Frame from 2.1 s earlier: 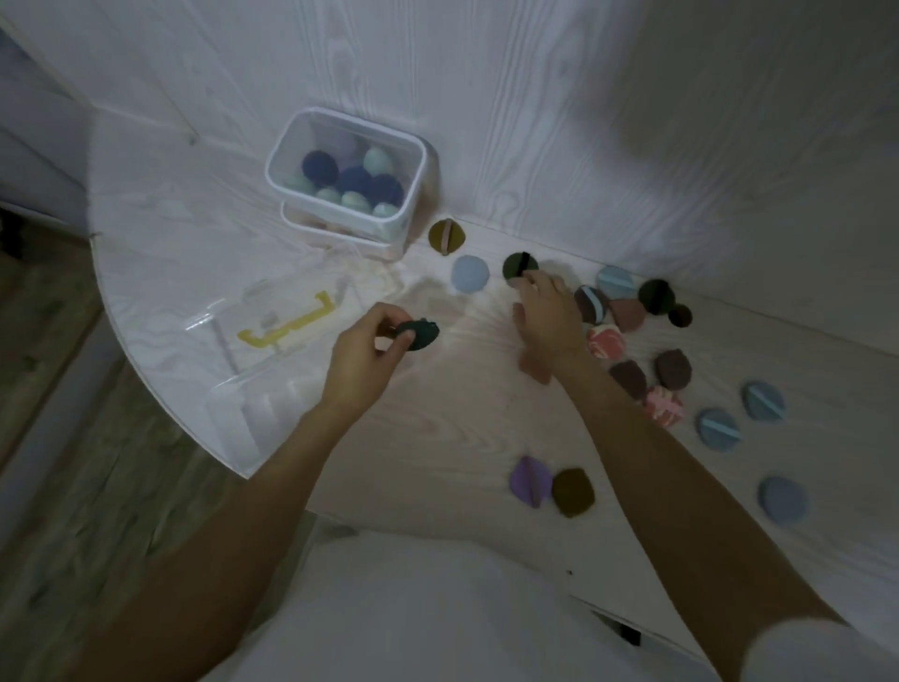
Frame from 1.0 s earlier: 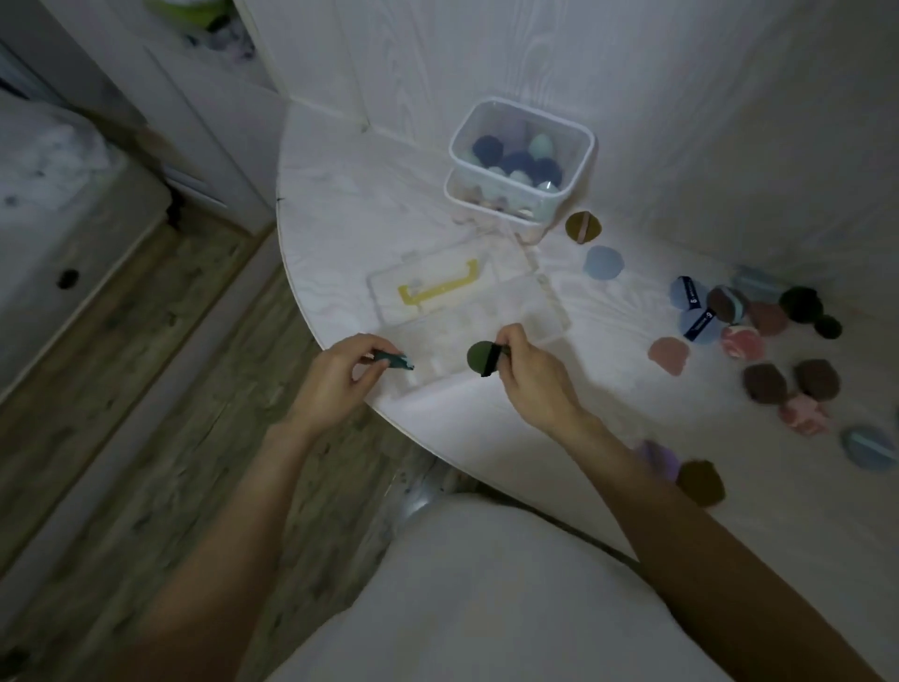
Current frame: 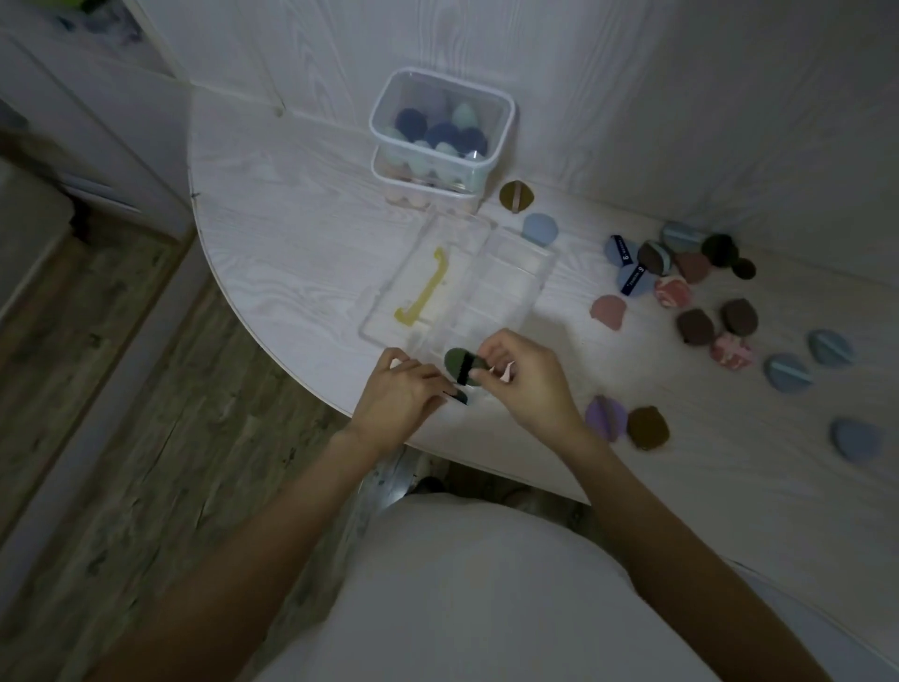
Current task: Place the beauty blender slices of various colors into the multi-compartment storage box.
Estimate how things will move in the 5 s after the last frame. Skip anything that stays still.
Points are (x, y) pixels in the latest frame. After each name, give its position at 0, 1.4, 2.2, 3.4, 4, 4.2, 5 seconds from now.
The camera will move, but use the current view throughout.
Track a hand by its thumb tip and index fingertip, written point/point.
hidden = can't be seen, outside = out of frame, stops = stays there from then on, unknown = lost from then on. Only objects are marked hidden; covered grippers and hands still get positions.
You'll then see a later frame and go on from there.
clear compartment box with yellow handle: (458, 298) (553, 278) (545, 287) stops
dark teal-green puff: (457, 395) (592, 355) hidden hidden (596, 366) stops
green puff with black ribbon: (462, 366) (603, 349) hidden hidden (595, 359) stops
dark green puff with black ribbon: (719, 250) (724, 249) (588, 361) (571, 365) (596, 351) stops
brown puff with light blue ribbon: (655, 257) (655, 257) (655, 257) (655, 257) (657, 258) (648, 265) (556, 327)
brown puff: (695, 326) (695, 326) (695, 326) (695, 326) (693, 325) (691, 334) (642, 306)
left hand: (440, 401)/(452, 394) (574, 370)/(581, 358) (574, 382)/(576, 379) (562, 359)/(558, 361) (664, 240)/(666, 232) (659, 241)/(653, 225) (566, 330)/(565, 321)
right hand: (475, 373)/(482, 361) (731, 255)/(732, 245) (600, 359)/(600, 358) (566, 368)/(580, 367) (698, 323)/(710, 298) (702, 327)/(708, 314) (659, 313)/(664, 309)

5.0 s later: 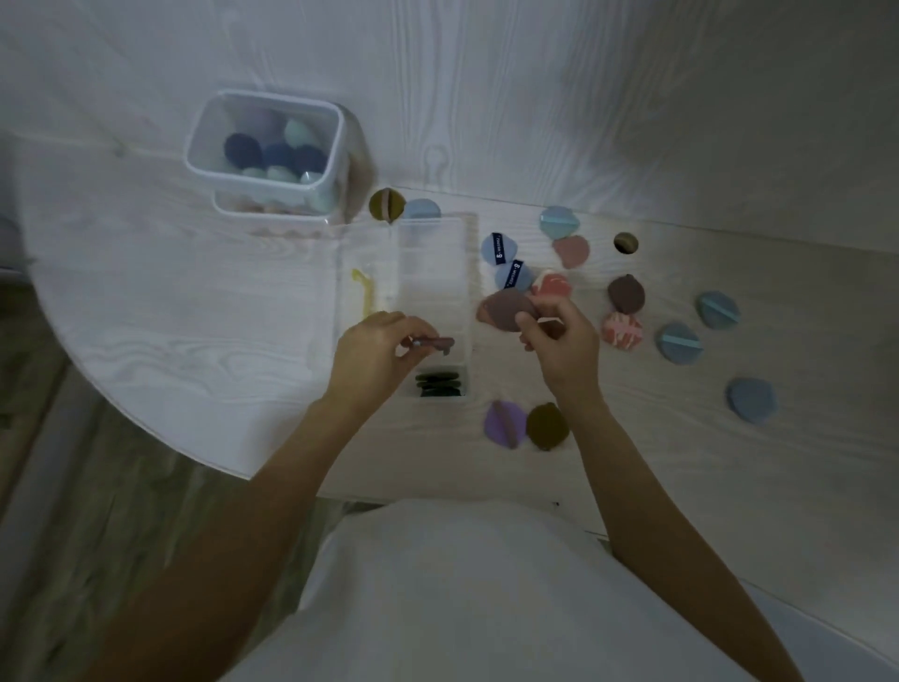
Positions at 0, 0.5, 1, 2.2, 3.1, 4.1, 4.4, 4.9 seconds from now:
brown puff with light blue ribbon: (431, 343) (439, 364) (437, 362) (478, 350) hidden hidden (434, 365) (434, 365)
brown puff: (508, 309) (447, 340) (440, 351) (480, 343) hidden hidden (435, 357) (435, 357)
brown puff: (625, 294) (625, 294) (625, 294) (590, 290) (464, 365) (443, 353) (437, 350) (437, 350)
olive-brown puff: (546, 426) (546, 426) (546, 426) (546, 426) (546, 426) (546, 426) (542, 429) (576, 388)
left hand: (431, 349)/(429, 340) (424, 371)/(432, 360) (423, 370)/(421, 356) (461, 359)/(459, 351) (455, 365)/(454, 366) (468, 379)/(476, 351) (510, 409)/(525, 385) (515, 321)/(525, 303)
right hand: (523, 315)/(528, 310) (462, 341)/(460, 337) (461, 356)/(458, 356) (596, 290)/(601, 269) (462, 347)/(464, 352) (545, 382)/(539, 358) (533, 437)/(545, 398) (578, 383)/(588, 369)

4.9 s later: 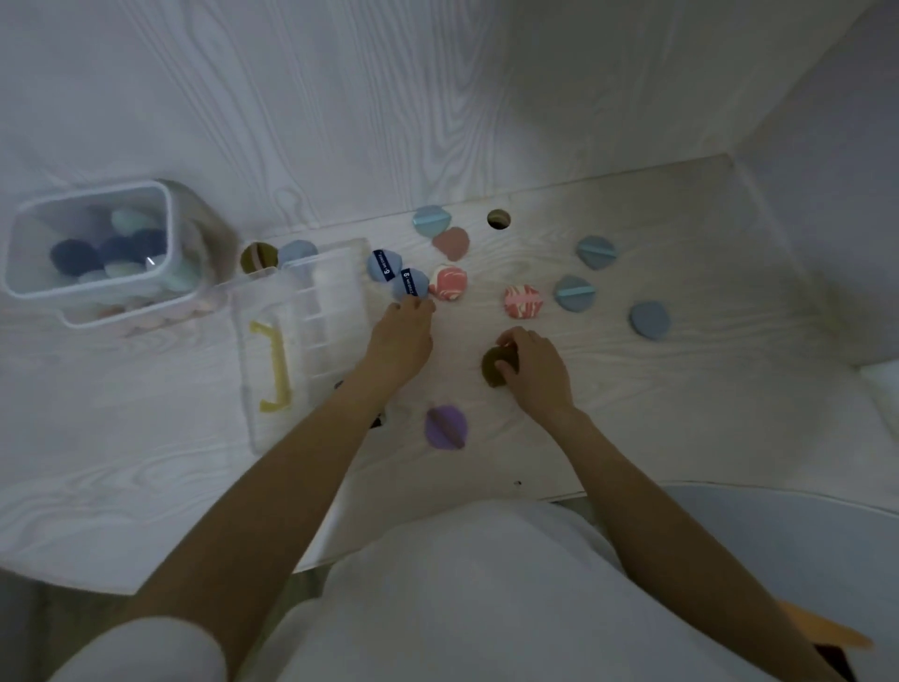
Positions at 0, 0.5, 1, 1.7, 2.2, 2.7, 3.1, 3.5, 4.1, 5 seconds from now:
purple puff: (447, 427) (452, 428) (343, 347) (339, 368) (340, 368) hidden hidden hidden hidden (357, 379)
olive-brown puff: (499, 366) (497, 361) (443, 336) (342, 352) (340, 358) (342, 368) (352, 375) (350, 373) (353, 372) (359, 371)
olive-brown puff with tan ribbon: (258, 259) (258, 259) (258, 259) (258, 259) (258, 259) (258, 259) (257, 262) (282, 243) (350, 363) (360, 359)
left hand: (420, 325)/(425, 305) (461, 437)/(463, 393) (335, 350)/(331, 343) (324, 382)/(337, 368) (330, 377)/(329, 357) (325, 376)/(341, 373) (334, 390)/(346, 377) (331, 379)/(342, 375) (341, 379)/(353, 380) (287, 261)/(283, 244)
right hand: (499, 360)/(503, 344) (499, 361)/(503, 344) (455, 336)/(457, 327) (357, 345)/(357, 345) (361, 348)/(363, 351) (302, 248)/(300, 250) (261, 265)/(251, 258) (291, 243)/(287, 238) (371, 353)/(363, 357) (385, 247)/(379, 243)

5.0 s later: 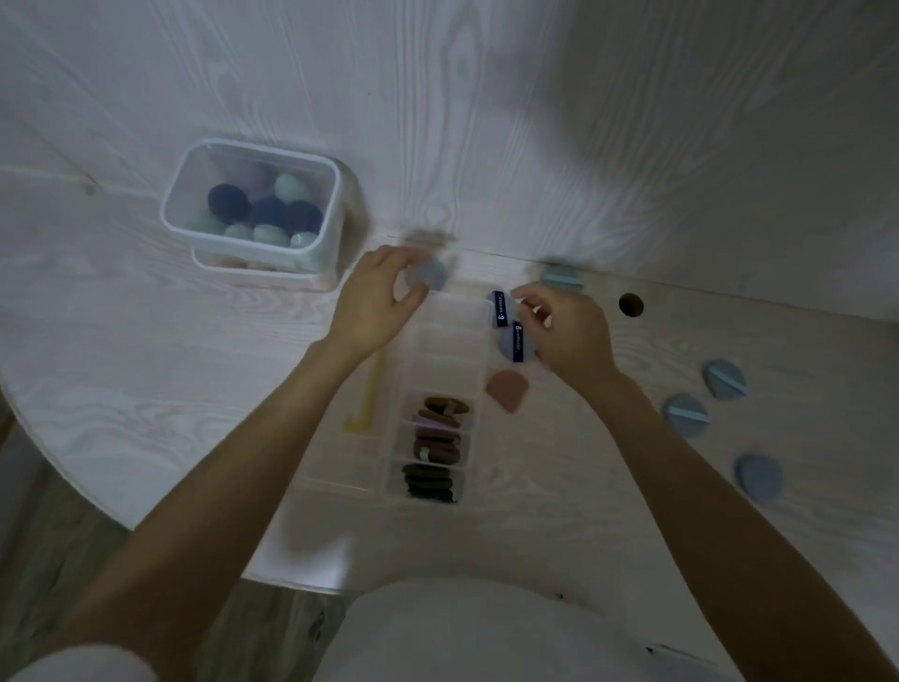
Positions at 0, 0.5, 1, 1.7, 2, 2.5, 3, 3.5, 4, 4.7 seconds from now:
light blue puff: (426, 274) (429, 269) (442, 344) hidden hidden hidden hidden hidden hidden (450, 385)
light blue puff with navy ribbon: (500, 308) (502, 303) (519, 347) (488, 351) (450, 375) (455, 386) (454, 385) hidden hidden (453, 386)
light blue puff with navy ribbon: (517, 342) (517, 342) (517, 342) (517, 342) (517, 342) (519, 340) (511, 338) (444, 375) (453, 379) (453, 375)
left hand: (424, 281)/(423, 260) (425, 276)/(428, 252) (433, 348)/(437, 326) (437, 392)/(441, 388) (439, 389)/(441, 389) (442, 390)/(438, 383) (438, 392)/(436, 390) (439, 389)/(441, 384) (437, 392)/(439, 385) (432, 376)/(442, 368)
right hand: (522, 302)/(516, 294) (498, 312)/(507, 291) (531, 350)/(540, 344) (506, 359)/(511, 354) (462, 374)/(465, 372) (530, 331)/(524, 329) (526, 336)/(528, 328) (469, 383)/(462, 382) (475, 391)/(473, 394) (557, 287)/(550, 282)

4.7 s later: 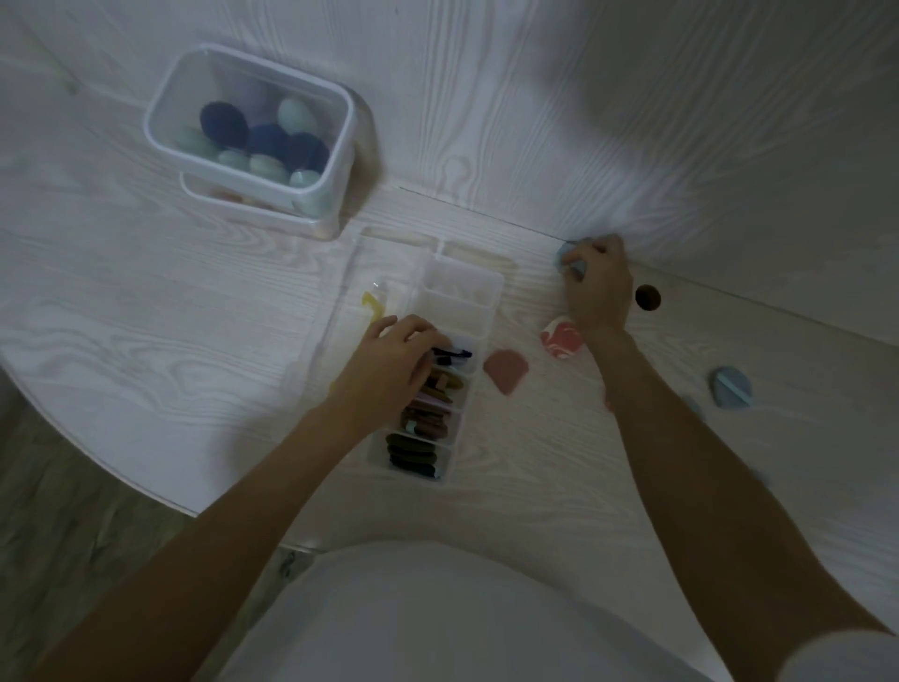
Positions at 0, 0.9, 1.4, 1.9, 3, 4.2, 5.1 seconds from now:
light blue puff with navy ribbon: (451, 352) (454, 362) hidden hidden hidden (487, 389) (487, 389)
pale teal puff with light ribbon: (573, 259) (476, 329) (441, 354) (433, 364) (429, 362) (513, 399) (513, 399)
grey-blue puff with light ribbon: (692, 408) (692, 408) (692, 408) (692, 408) (692, 408) (692, 408) (477, 331)
plain grey-blue puff: (748, 489) (748, 489) (748, 489) (748, 489) (748, 489) (748, 489) (614, 393)
left hand: (428, 351)/(440, 344) (433, 358)/(433, 357) (427, 356)/(421, 357) (415, 365)/(409, 361) (416, 368)/(409, 365) (661, 424)/(663, 406) (468, 328)/(475, 314)
right hand: (573, 271)/(567, 265) (492, 333)/(494, 324) (468, 359)/(459, 356) (478, 360)/(463, 377) (464, 367)/(453, 358) (714, 513)/(722, 484) (622, 394)/(628, 365)

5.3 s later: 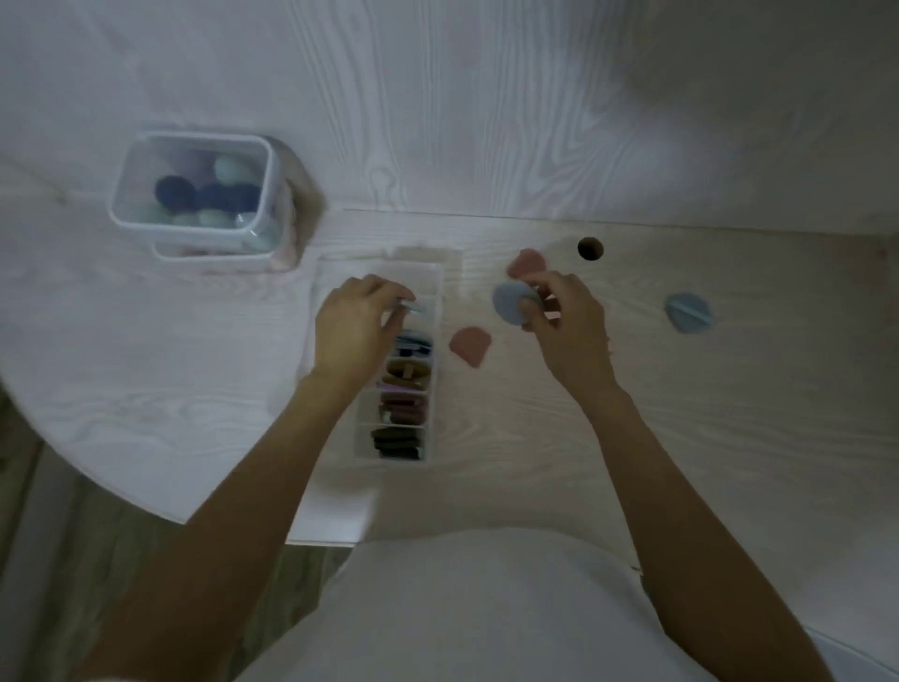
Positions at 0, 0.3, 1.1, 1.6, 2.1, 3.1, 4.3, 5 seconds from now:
clear compartment box with yellow handle: (374, 360) (374, 360) (381, 362) (426, 369) (421, 378) stops
grey-blue puff with light ribbon: (412, 305) (417, 329) (433, 350) (477, 358) (498, 361) hidden hidden (441, 356)
plain grey-blue puff: (515, 301) (443, 288) (431, 339) (480, 353) (502, 356) hidden hidden (443, 349)
grey-blue puff with light ribbon: (688, 312) (688, 312) (688, 312) (652, 314) (607, 316) (437, 348) (446, 344) (446, 344)
pink and white marbled puff: (517, 298) (517, 298) (517, 298) (517, 298) (517, 298) (517, 298) (526, 297) (456, 286)
pink marbled puff with pink ribbon: (585, 342) (585, 342) (585, 342) (585, 342) (585, 342) (585, 342) (584, 369) (552, 348)
left hand: (396, 311)/(404, 300) (399, 328)/(404, 319) (422, 352)/(420, 323) (465, 355)/(465, 348) (490, 360)/(488, 347) (421, 357)/(427, 354) (530, 317)/(526, 290) (448, 291)/(451, 276)
right hand: (526, 298)/(523, 283) (451, 286)/(455, 274) (442, 334)/(441, 332) (641, 320)/(648, 291) (610, 315)/(618, 283) (463, 346)/(464, 347) (583, 374)/(578, 358) (564, 353)/(574, 334)

